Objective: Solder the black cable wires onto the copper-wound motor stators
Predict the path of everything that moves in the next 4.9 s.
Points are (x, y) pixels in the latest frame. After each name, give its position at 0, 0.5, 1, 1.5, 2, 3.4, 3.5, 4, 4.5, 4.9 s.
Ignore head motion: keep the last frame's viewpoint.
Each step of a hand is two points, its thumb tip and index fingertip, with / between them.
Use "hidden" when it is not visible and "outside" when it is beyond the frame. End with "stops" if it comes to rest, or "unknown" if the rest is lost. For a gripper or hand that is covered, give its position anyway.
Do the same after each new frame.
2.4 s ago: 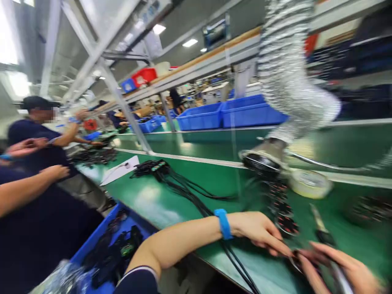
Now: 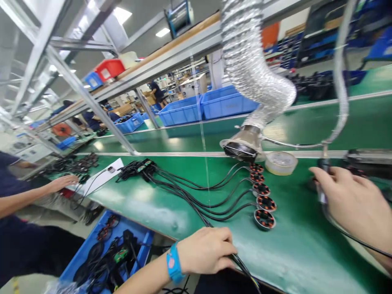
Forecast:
soldering iron: (323, 180) (326, 184) (329, 188) (338, 241) (354, 256) (324, 278) stops
copper-wound motor stator: hidden hidden (316, 182) (318, 228) (309, 238) (292, 260) (291, 260) (290, 260) (289, 259) (286, 259)
black cable: (211, 228) (210, 224) (207, 226) (210, 223) (220, 226) stops
left hand: (239, 271)/(236, 256) (238, 260)/(235, 251) (241, 263)/(238, 255) (246, 249)/(247, 256) (275, 233)/(265, 242) (264, 235)/(260, 243) (263, 240)/(257, 249) (269, 243)/(266, 252) (280, 254)/(275, 270) (270, 242)/(268, 246)

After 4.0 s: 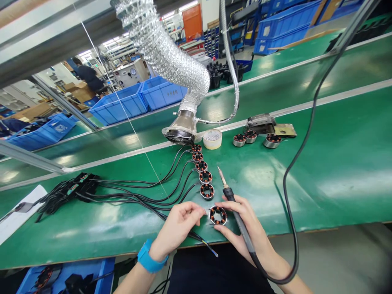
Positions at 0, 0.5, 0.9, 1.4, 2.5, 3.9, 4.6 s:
soldering iron: (237, 217) (237, 216) (237, 216) (239, 214) (238, 212) (225, 213) (222, 209)
copper-wound motor stator: (218, 216) (218, 215) (217, 216) (219, 212) (217, 206) hidden (215, 205)
black cable: (163, 216) (163, 216) (163, 216) (163, 216) (170, 219) (158, 213) (155, 213)
left hand: (206, 209)/(207, 216) (212, 215)/(213, 227) (206, 208)/(207, 211) (188, 216)/(198, 224) (215, 243)/(212, 241) (200, 213)/(197, 217) (197, 208)/(197, 211)
right hand: (219, 222)/(221, 205) (220, 219)/(221, 204) (219, 220)/(220, 204) (220, 215)/(223, 200) (218, 209)/(223, 195) (205, 210)/(212, 202) (200, 207)/(206, 195)

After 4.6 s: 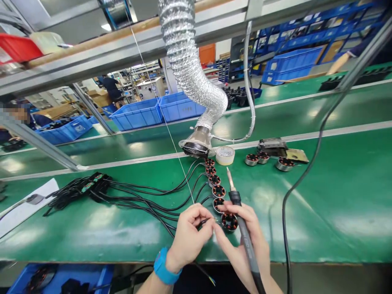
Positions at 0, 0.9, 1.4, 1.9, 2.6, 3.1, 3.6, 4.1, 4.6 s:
soldering iron: (242, 225) (239, 229) (275, 233) (270, 234) (272, 232) (271, 233) (258, 229) (231, 222) (232, 228)
black cable: (174, 220) (178, 219) stops
left hand: (212, 222)/(213, 225) (219, 220)/(216, 227) (214, 210)/(213, 215) (216, 210)/(215, 217) (215, 210)/(215, 217) (215, 210)/(215, 217) (215, 212)/(215, 219) (216, 215)/(216, 220) (216, 215)/(215, 220)
right hand: (218, 221)/(226, 208) (227, 223)/(222, 214) (267, 222)/(256, 222) (258, 223)/(249, 224) (262, 223)/(252, 223) (263, 224)/(253, 224) (242, 218)/(238, 210) (222, 215)/(216, 204) (226, 223)/(218, 211)

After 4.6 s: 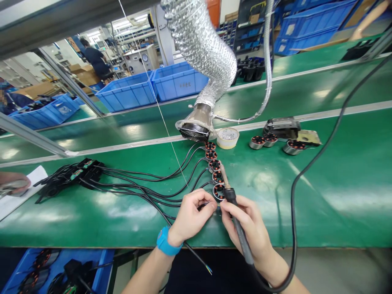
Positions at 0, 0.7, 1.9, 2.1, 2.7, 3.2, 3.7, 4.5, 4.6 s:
soldering iron: (236, 219) (246, 219) (245, 219) (245, 218) (242, 213) (280, 234) (280, 249) (285, 245) (285, 245)
right hand: (228, 212)/(221, 201) (228, 210)/(230, 201) (227, 209)/(228, 200) (229, 210)/(230, 200) (229, 208)/(224, 194) (262, 220)/(259, 216) (275, 241)/(263, 240) (279, 234)/(268, 236) (278, 233)/(267, 235)

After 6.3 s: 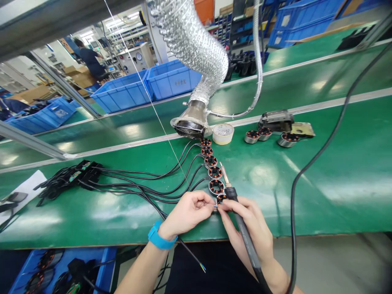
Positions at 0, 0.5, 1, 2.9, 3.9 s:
soldering iron: (240, 221) (240, 223) (243, 217) (266, 243) (249, 213)
copper-wound motor stator: (223, 202) (223, 202) (223, 203) (224, 204) (231, 207)
left hand: (218, 207)/(216, 210) (219, 201)/(213, 208) (216, 198)/(212, 207) (217, 201)/(211, 210) (215, 201)/(210, 210)
right hand: (226, 210)/(224, 201) (223, 210)/(225, 203) (227, 206)/(229, 198) (260, 241)/(249, 234) (231, 209)/(235, 191)

